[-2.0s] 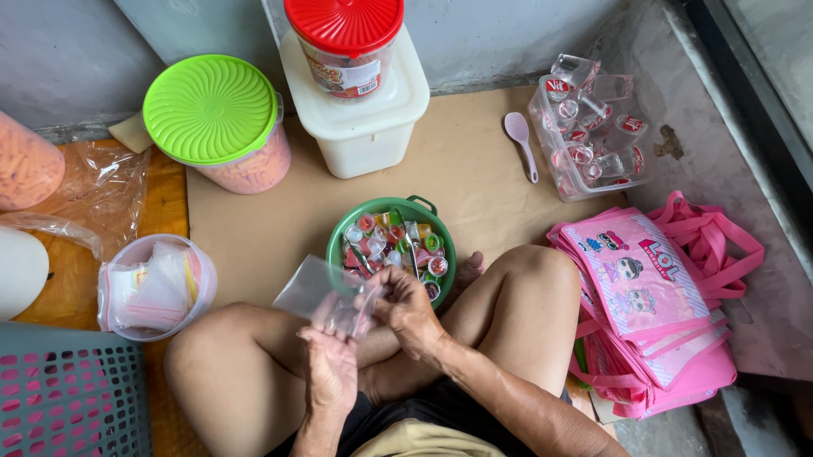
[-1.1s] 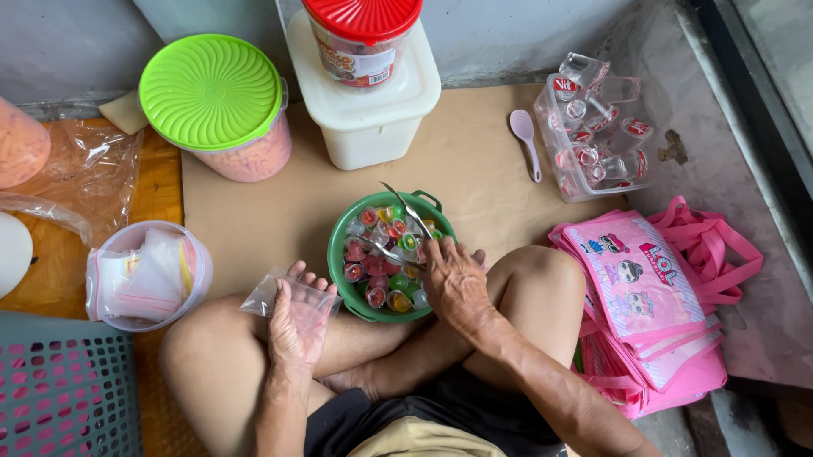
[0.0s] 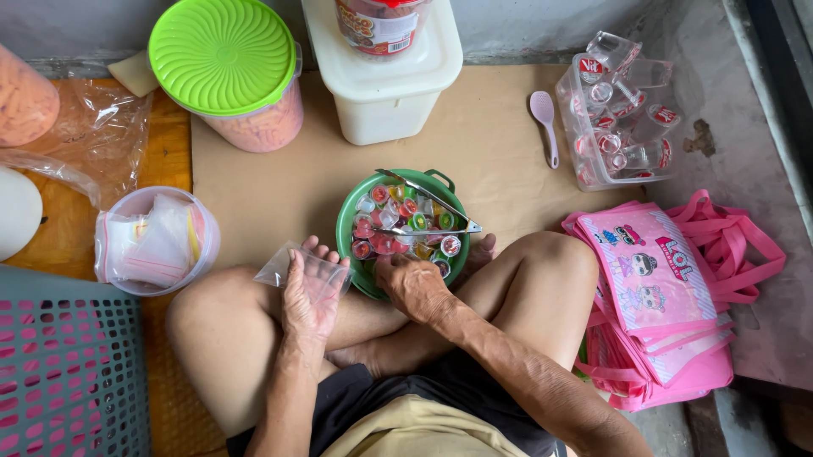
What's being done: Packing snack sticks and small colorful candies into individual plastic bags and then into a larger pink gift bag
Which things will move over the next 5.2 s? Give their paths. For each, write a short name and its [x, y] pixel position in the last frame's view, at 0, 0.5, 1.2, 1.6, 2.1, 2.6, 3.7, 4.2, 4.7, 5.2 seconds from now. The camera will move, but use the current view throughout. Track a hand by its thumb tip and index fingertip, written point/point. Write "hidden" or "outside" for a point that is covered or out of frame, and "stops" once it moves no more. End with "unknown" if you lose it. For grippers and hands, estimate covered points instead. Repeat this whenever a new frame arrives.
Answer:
small clear plastic bag: [302, 270] [318, 267] [318, 259] [313, 258] [317, 258] [324, 260] [346, 266] [347, 272] [345, 273] [334, 272]
red jelly cup: hidden [358, 275] [331, 264] [328, 262] [329, 262] [329, 256] [335, 258] [333, 262] [333, 262] [317, 263]
red jelly cup: hidden hidden hidden hidden [369, 273] hidden [344, 275] [338, 281] [322, 281] [311, 276]
left hand: [291, 252]/[312, 239] [303, 254]/[318, 238] [314, 262]/[335, 241] [309, 261]/[327, 239] [311, 261]/[327, 239] [323, 266]/[337, 237] [327, 265]/[337, 240] [313, 263]/[337, 240] [343, 275]/[336, 241] [330, 269]/[320, 242]
right hand: [382, 277]/[386, 279] [368, 280]/[370, 276] [355, 280]/[352, 285] [392, 266]/[387, 260] [368, 282]/[370, 267] [353, 284]/[355, 282] [372, 285]/[366, 285] [366, 287]/[352, 284] [361, 296]/[352, 286] [381, 277]/[382, 278]

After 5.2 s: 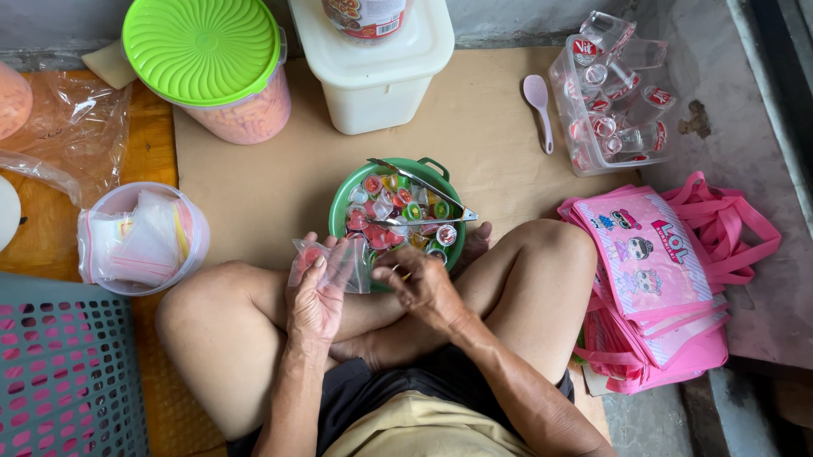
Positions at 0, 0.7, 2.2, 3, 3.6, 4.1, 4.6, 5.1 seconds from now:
red jelly cup: [311, 256] [318, 254] [324, 253] [330, 254] [312, 254] [319, 254] stops
red jelly cup: [305, 269] [315, 273] [320, 273] [322, 274] [305, 273] [311, 273] [312, 275] [318, 274]
left hand: [325, 262]/[313, 235] [348, 262]/[326, 233] [355, 270]/[323, 233] [353, 265]/[334, 235] [336, 256]/[316, 233] [344, 259]/[323, 234] [348, 259]/[326, 236] [352, 258]/[329, 237]
right hand: [376, 269]/[378, 269] [418, 280]/[419, 265] [366, 272]/[367, 274] [364, 267]/[374, 259] [416, 252]/[416, 244] [412, 263]/[410, 257] [415, 265]/[420, 260] [383, 265]/[387, 251]

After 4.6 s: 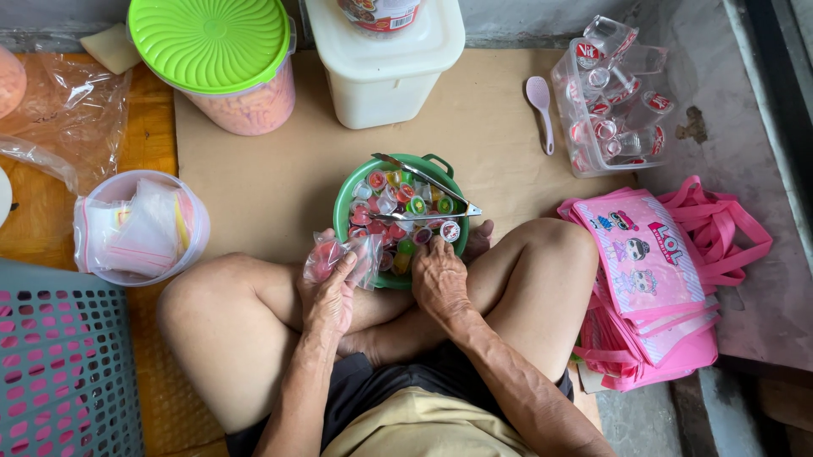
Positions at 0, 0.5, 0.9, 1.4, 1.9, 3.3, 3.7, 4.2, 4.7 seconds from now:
small clear plastic bag: [342, 260] [343, 262] [350, 258] [352, 257] [344, 255] [349, 254] [350, 254] [364, 251] [383, 261]
green jelly cup: hidden [393, 257] [377, 255] [368, 249] [357, 249] [358, 250] [352, 245] [365, 249] [373, 264]
green jelly cup: hidden hidden hidden hidden hidden [375, 263] [363, 263] [384, 259] [391, 270]
left hand: [355, 255]/[333, 231] [359, 254]/[336, 232] [365, 260]/[338, 230] [368, 263]/[336, 229] [359, 258]/[328, 230] [364, 259]/[330, 228] [354, 256]/[330, 227] [362, 269]/[348, 237] [383, 280]/[366, 240]
right hand: [419, 263]/[425, 257] [392, 261]/[396, 248] [382, 264]/[389, 252] [386, 254]/[390, 255] [421, 231]/[417, 221] [385, 259]/[385, 257] [370, 268]/[374, 266] [401, 246]/[399, 250] [400, 249]/[409, 234]

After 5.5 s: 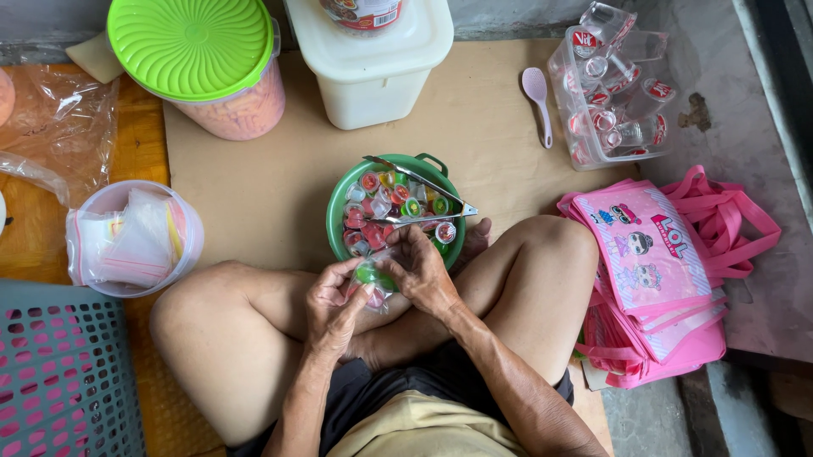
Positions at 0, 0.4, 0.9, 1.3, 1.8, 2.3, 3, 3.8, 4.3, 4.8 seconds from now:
small clear plastic bag: [372, 281] [362, 275] [363, 275] [367, 273] [371, 271] [368, 269] [371, 275] [382, 279] [389, 265] [478, 179]
green jelly cup: [363, 273] [348, 275] [353, 282] [357, 278] [356, 278] [356, 277] [360, 282] [371, 290] hidden hidden
left hand: [370, 283]/[358, 256] [358, 272]/[352, 248] [358, 257]/[354, 248] [368, 252]/[355, 235] [382, 248]/[361, 225] [369, 247]/[345, 222] [358, 261]/[344, 250] [350, 265]/[339, 258] [351, 251]/[339, 244] [295, 246]/[289, 241]
right hand: [376, 263]/[385, 244] [382, 259]/[387, 251] [381, 254]/[387, 241] [387, 250]/[395, 234] [388, 250]/[397, 236] [387, 247]/[401, 237] [378, 263]/[387, 239] [400, 258]/[410, 244] [390, 291]/[379, 256] [465, 203]/[477, 186]

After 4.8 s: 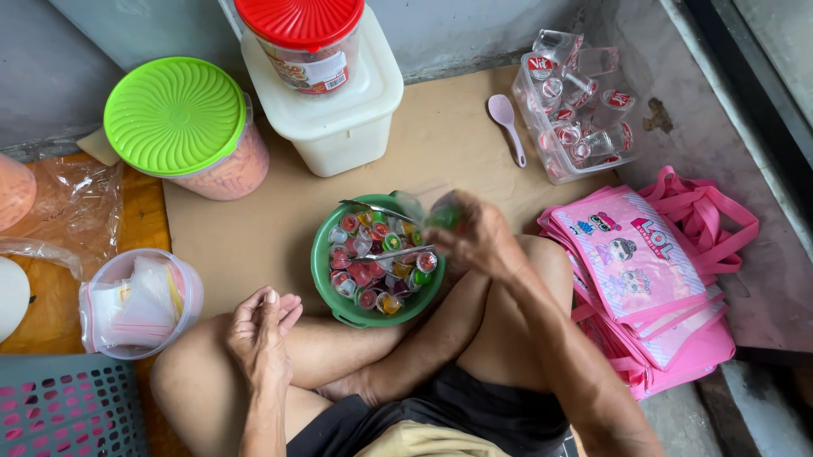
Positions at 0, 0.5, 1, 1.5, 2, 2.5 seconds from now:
small clear plastic bag: [429, 213] [486, 215] [492, 223] stops
metal tongs: [396, 234] [396, 234] [396, 234] [398, 224] [435, 178] [466, 121]
green bowl of jelly cups: [377, 260] [377, 260] [377, 261] [376, 260] [420, 208] [464, 130]
left hand: [275, 294]/[272, 289] [320, 300]/[304, 293] [355, 305]/[350, 292] [354, 304]/[349, 292] [397, 244]/[392, 232] [445, 156]/[435, 157]
right hand: [424, 236]/[434, 219] [483, 225]/[496, 212] [464, 194]/[471, 182] [408, 254]/[407, 239] [457, 191]/[463, 178] [482, 162]/[494, 130]

